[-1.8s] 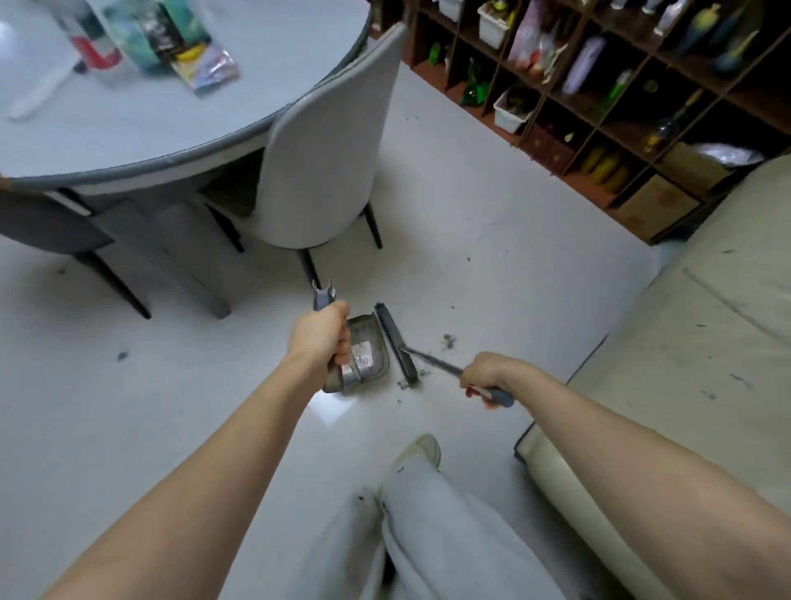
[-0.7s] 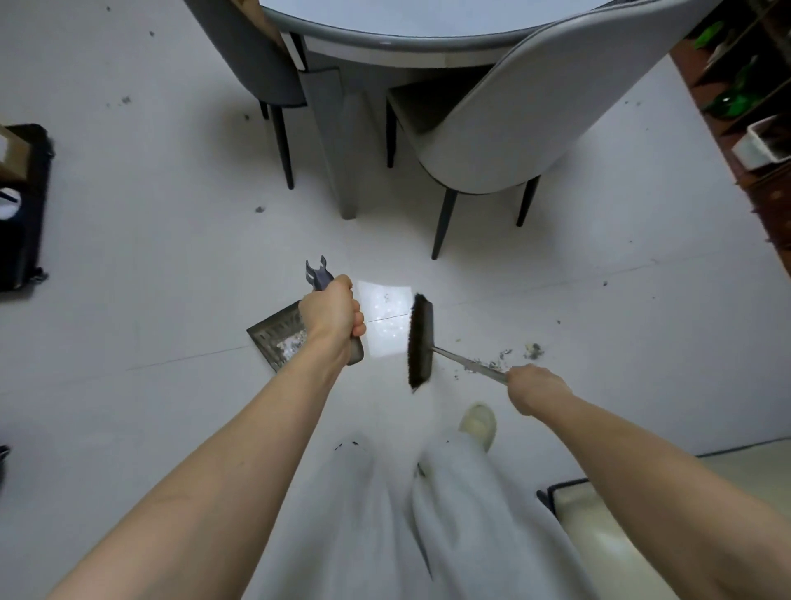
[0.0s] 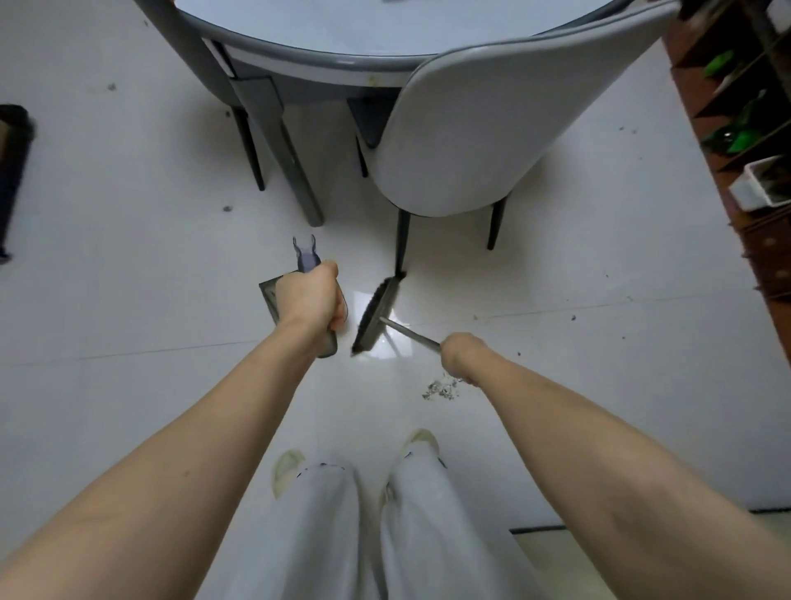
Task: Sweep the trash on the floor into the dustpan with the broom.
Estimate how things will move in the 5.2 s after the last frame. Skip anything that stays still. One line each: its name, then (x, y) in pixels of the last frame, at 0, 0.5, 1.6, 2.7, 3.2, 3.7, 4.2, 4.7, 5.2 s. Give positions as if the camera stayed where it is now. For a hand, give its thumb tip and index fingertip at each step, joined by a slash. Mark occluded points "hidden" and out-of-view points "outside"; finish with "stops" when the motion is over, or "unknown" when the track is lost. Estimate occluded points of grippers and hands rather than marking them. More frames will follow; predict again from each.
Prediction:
dark-bristled broom with metal handle: (384, 320) (501, 328) (489, 448) (642, 370) (559, 306) (615, 323) (462, 277) (447, 243) (443, 265)
gray long-handled dustpan: (272, 297) (347, 304) (327, 404) (553, 307) (545, 282) (475, 301) (337, 335) (321, 296) (333, 289)
small pile of crumbs and debris: (441, 390) (441, 390) (493, 402) (557, 384) (550, 373) (544, 364) stops
left hand: (331, 279)/(327, 284) (408, 285)/(405, 287) (404, 385)/(400, 394) (600, 299)/(614, 303) (589, 280)/(602, 278) (527, 288)/(532, 291) (423, 315)/(424, 325) (429, 315)/(424, 319) (444, 306)/(440, 310)
right hand: (454, 359)/(450, 357) (566, 383)/(560, 379) (567, 528)/(558, 510) (734, 433)/(707, 416) (635, 363)/(613, 354) (678, 401)/(663, 396) (496, 379)/(492, 366) (471, 291)/(466, 280) (479, 335)/(470, 316)

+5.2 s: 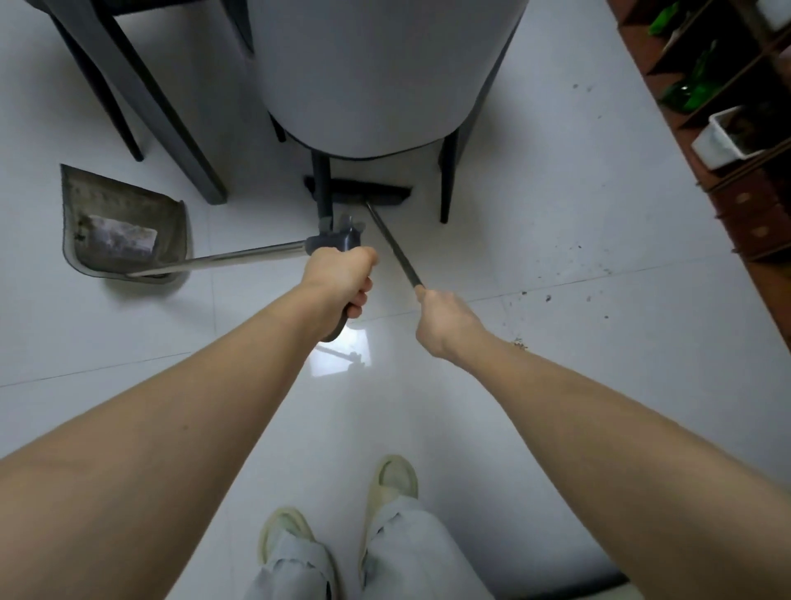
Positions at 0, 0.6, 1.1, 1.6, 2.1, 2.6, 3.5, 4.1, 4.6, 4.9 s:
dark-bristled broom with metal handle: (371, 207) (335, 180) (412, 210) (465, 227) (366, 249) (539, 226) (691, 168) (717, 98) (627, 89) (719, 133)
gray long-handled dustpan: (126, 229) (106, 225) (118, 174) (48, 134) (39, 41) (303, 71) (611, 141) (541, 50) (531, 5) (560, 25)
left hand: (372, 263)/(362, 268) (341, 219)/(342, 229) (358, 205)/(360, 216) (314, 149)/(288, 119) (308, 70)/(294, 33) (472, 114)/(486, 83) (739, 143)/(779, 122) (732, 60)/(766, 39) (702, 47)/(733, 24) (725, 72)/(764, 51)
right hand: (436, 315)/(421, 289) (405, 230)/(398, 220) (503, 310)/(489, 287) (653, 435)/(616, 400) (561, 298)/(536, 324) (788, 305)/(744, 324) outside outside (765, 156)/(716, 164) outside

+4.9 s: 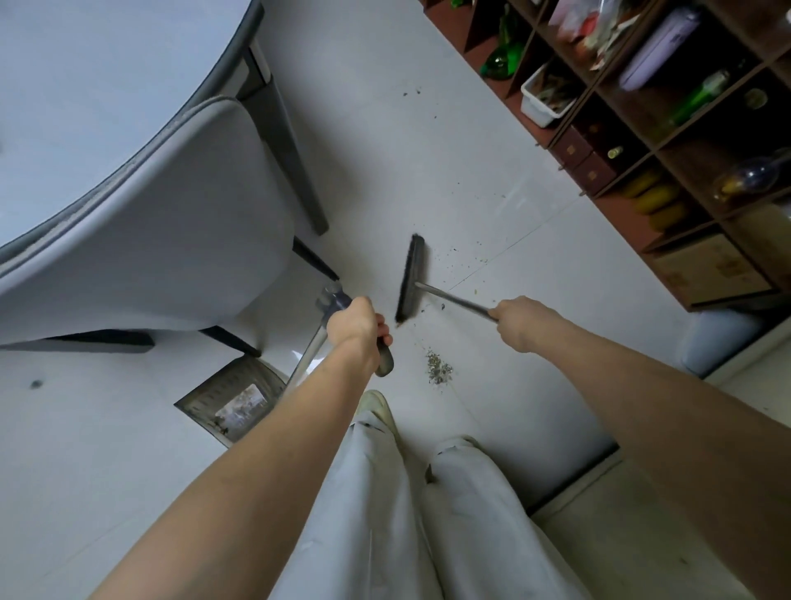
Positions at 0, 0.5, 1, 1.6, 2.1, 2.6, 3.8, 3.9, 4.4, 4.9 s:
dark-bristled broom with metal handle: (419, 285) (438, 404) (463, 400) (472, 358) (429, 384) (476, 310) (507, 199) (525, 199) (541, 251) (574, 169)
gray long-handled dustpan: (235, 402) (336, 486) (357, 453) (341, 358) (322, 342) (359, 318) (479, 223) (484, 225) (507, 208) (589, 182)
small pile of crumbs and debris: (438, 369) (438, 369) (438, 369) (438, 369) (438, 369) (438, 369) (438, 369) (438, 369) (438, 369) (512, 244)
left hand: (367, 314)/(373, 313) (399, 410)/(403, 413) (423, 389)/(426, 394) (434, 336)/(433, 341) (423, 311)/(417, 307) (447, 281)/(446, 278) (550, 174)/(557, 166) (561, 174)/(569, 165) (560, 177)/(566, 165) (589, 135)/(608, 127)
right hand: (511, 322)/(497, 315) (559, 417)/(530, 401) (593, 417)/(558, 403) (568, 399)/(556, 388) (565, 402)/(542, 394) (568, 337)/(551, 327) (584, 212)/(565, 218) (612, 210)/(594, 215) (640, 230)/(611, 237) (699, 203)/(681, 205)

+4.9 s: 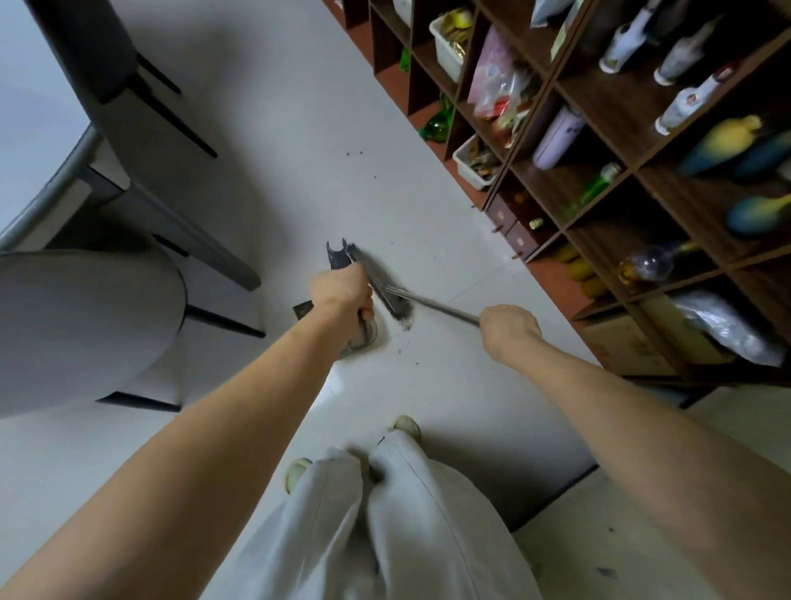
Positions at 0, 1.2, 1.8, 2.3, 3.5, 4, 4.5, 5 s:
dark-bristled broom with metal handle: (391, 289) (393, 401) (370, 277) (371, 333) (475, 431) (595, 422) (569, 330) (473, 211)
gray long-handled dustpan: (346, 332) (275, 215) (263, 206) (261, 201) hidden (430, 277) (430, 242) (355, 163)
small pile of crumbs and debris: (405, 323) (397, 240) stops
left hand: (357, 282)/(360, 283) (342, 284)/(340, 281) (330, 269)/(321, 260) (337, 262)/(328, 253) unknown
right hand: (499, 335)/(494, 330) (342, 432)/(334, 425) (358, 332)/(356, 328) (339, 368)/(329, 365) (441, 441)/(435, 434) (553, 421)/(562, 418) (522, 342)/(528, 337) (451, 246)/(447, 239)

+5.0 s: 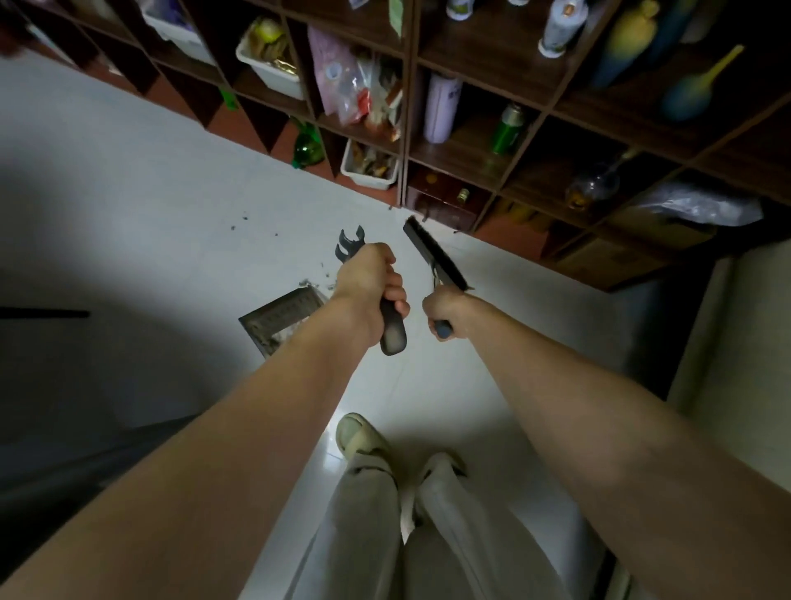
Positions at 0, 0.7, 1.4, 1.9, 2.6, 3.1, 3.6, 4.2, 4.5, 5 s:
dark-bristled broom with metal handle: (435, 262) (261, 213) (204, 147) (163, 149) (109, 179) (115, 263) (253, 282) (245, 312) (232, 336) (317, 282)
gray long-handled dustpan: (283, 322) (146, 265) (41, 222) (37, 222) (67, 247) (68, 282) (231, 372) (331, 375) (309, 354) (349, 350)
left hand: (395, 269)/(385, 268) (124, 251)/(100, 250) (100, 175)/(95, 170) (92, 175)/(85, 166) (22, 253)/(11, 238) (38, 307)/(9, 306) (153, 348)/(146, 350) (227, 393)/(227, 404) (249, 413)/(256, 413) (254, 330)/(242, 337)
right hand: (433, 312)/(427, 311) (328, 272)/(323, 281) (261, 190)/(269, 190) (242, 166)/(247, 171) (213, 168)/(215, 182) (199, 220)/(195, 231) (323, 226)/(322, 230) (319, 244)/(318, 250) (286, 267)/(284, 274) (347, 197)/(344, 207)

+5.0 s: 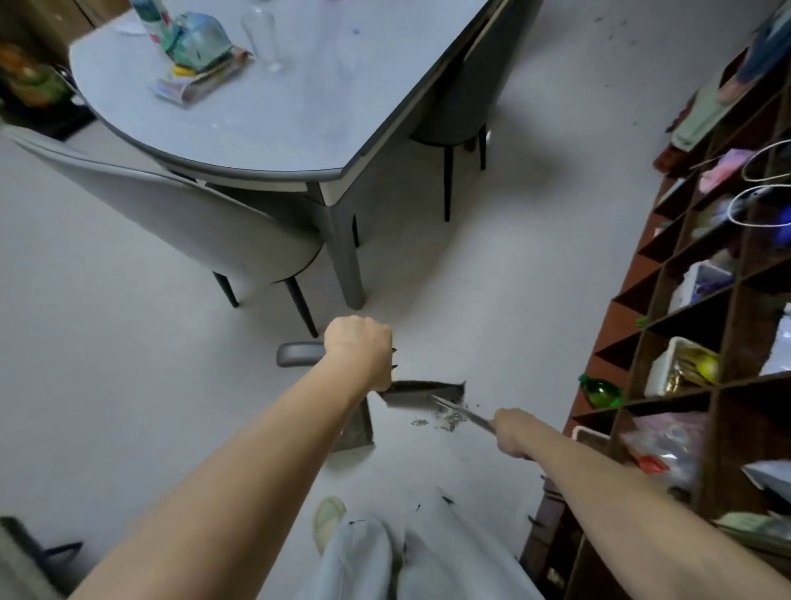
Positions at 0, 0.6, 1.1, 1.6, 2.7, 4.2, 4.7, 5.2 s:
dark-bristled broom with metal handle: (433, 397) (463, 405) (465, 434) (413, 447) (319, 417) (422, 450) (416, 469) (449, 442)
gray long-handled dustpan: (352, 424) (370, 436) (339, 462) (337, 448) (275, 441) (288, 452) (377, 485) (398, 494)
small pile of crumbs and debris: (449, 418) (449, 419) (409, 464) (391, 447) (284, 427) (290, 435) (290, 435) (395, 481)
left hand: (374, 361)/(373, 353) (388, 367)/(389, 365) (383, 407)/(388, 407) (380, 382)/(378, 382) (294, 368)/(292, 363) (324, 390)/(323, 385) (376, 421)/(371, 419) (378, 446)/(377, 454)
right hand: (505, 433)/(499, 429) (523, 479)/(519, 471) (488, 547)/(483, 536) (405, 528)/(405, 526) (356, 497)/(352, 491) (434, 553)/(428, 539) (429, 566)/(420, 551) (472, 553)/(464, 528)

